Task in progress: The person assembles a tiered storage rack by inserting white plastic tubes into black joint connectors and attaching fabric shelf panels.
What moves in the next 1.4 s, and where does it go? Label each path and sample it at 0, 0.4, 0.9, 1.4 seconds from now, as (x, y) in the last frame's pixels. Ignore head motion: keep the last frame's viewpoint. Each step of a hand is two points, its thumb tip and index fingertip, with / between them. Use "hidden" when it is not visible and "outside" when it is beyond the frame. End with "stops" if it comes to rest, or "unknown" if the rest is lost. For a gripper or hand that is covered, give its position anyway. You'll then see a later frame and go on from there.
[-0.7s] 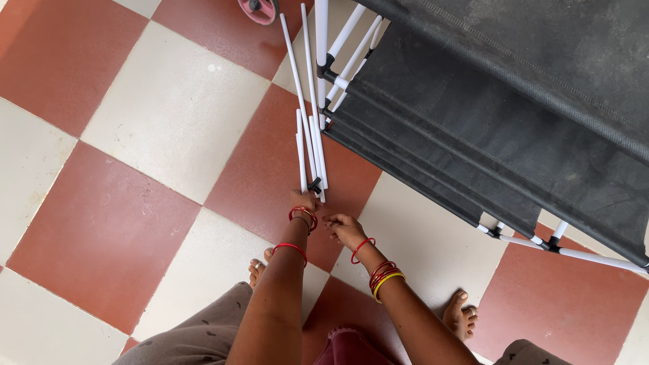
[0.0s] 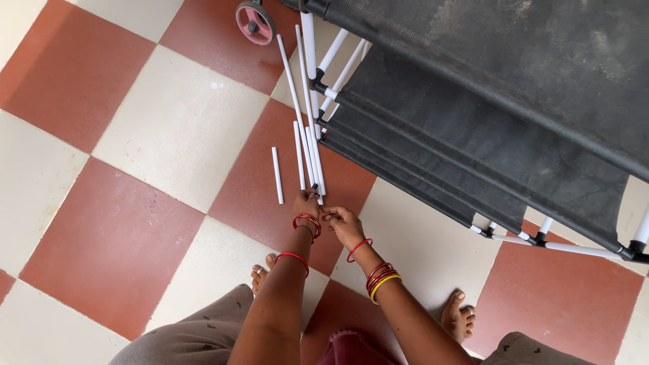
short white plastic tube: (278, 175) (278, 175) (244, 182) (242, 182)
left hand: (312, 195)/(314, 193) (317, 194)/(320, 190) (262, 214)/(255, 200) (254, 213)/(248, 208)
right hand: (331, 218)/(321, 210) (337, 211)/(331, 204) (314, 222)/(309, 217) (317, 222)/(312, 219)

